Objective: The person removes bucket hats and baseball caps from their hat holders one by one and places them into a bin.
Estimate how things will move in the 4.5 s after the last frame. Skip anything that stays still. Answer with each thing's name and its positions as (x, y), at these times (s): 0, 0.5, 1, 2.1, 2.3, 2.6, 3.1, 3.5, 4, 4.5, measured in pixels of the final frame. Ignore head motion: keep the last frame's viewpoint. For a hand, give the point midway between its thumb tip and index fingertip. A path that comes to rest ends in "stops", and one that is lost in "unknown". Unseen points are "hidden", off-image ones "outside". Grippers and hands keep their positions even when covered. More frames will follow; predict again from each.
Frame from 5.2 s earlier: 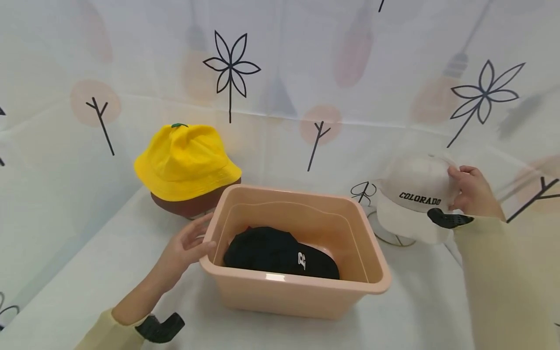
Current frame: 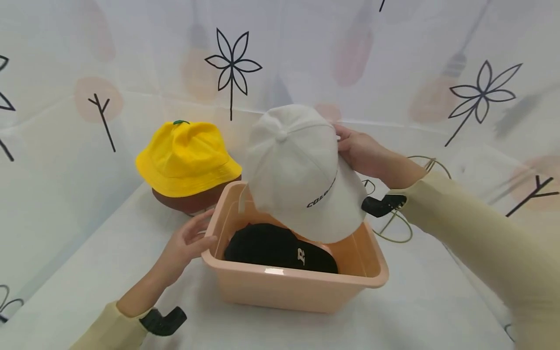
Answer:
white Colorado baseball cap: (302, 173) (279, 228) (272, 237) (256, 234) (256, 232) (252, 229) (271, 245) stops
right hand: (331, 139) (290, 192) (276, 206) (257, 277) (256, 277) (255, 274) (258, 250) (242, 219) (231, 176) (225, 145)

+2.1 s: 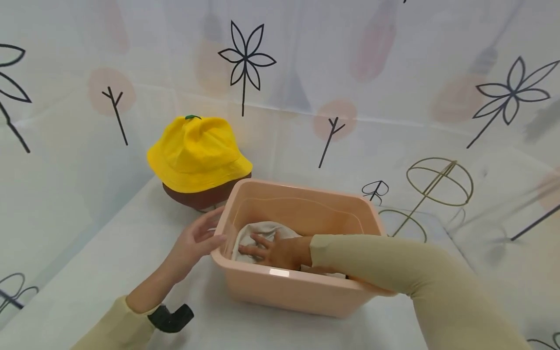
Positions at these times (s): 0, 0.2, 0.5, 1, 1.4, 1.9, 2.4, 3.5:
white Colorado baseball cap: (267, 234) (267, 233) (263, 230) (283, 248) stops
right hand: (265, 278) (265, 278) (264, 275) (268, 251) (253, 219) (242, 174) (237, 142) unknown

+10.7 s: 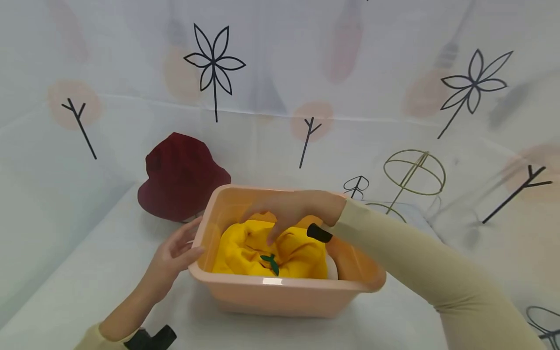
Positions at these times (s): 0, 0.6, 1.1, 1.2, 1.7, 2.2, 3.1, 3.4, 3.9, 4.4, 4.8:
maroon bucket hat: (181, 177) (181, 177) (181, 177) (181, 177) (181, 177) (181, 177) (171, 180) (172, 180) (173, 178) (172, 179) (167, 171)
right hand: (260, 234) (242, 197) (220, 168) (217, 165) (204, 148) (187, 134) (192, 141) (194, 138) (190, 129) (181, 132) (181, 116)

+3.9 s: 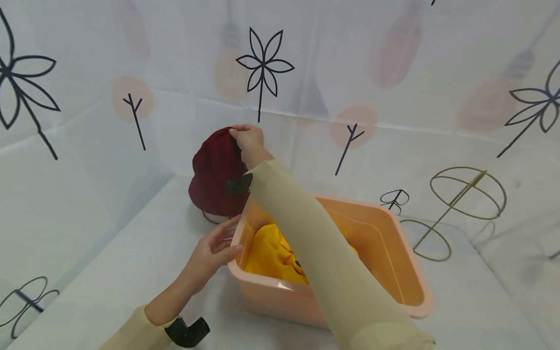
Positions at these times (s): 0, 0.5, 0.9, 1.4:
maroon bucket hat: (218, 175) (216, 176) (213, 168) (213, 163)
right hand: (236, 128) (228, 131) (230, 115) (228, 110)

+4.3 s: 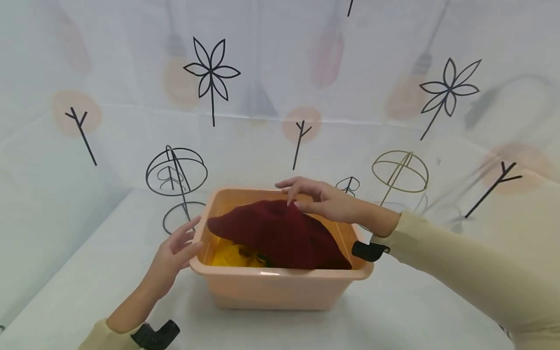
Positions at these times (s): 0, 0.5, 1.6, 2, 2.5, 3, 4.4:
maroon bucket hat: (280, 235) (262, 242) (253, 244) (254, 244) (265, 238) (272, 236) (272, 236)
right hand: (299, 206) (292, 266) (272, 276) (270, 277) (273, 260) (275, 241) (367, 228)

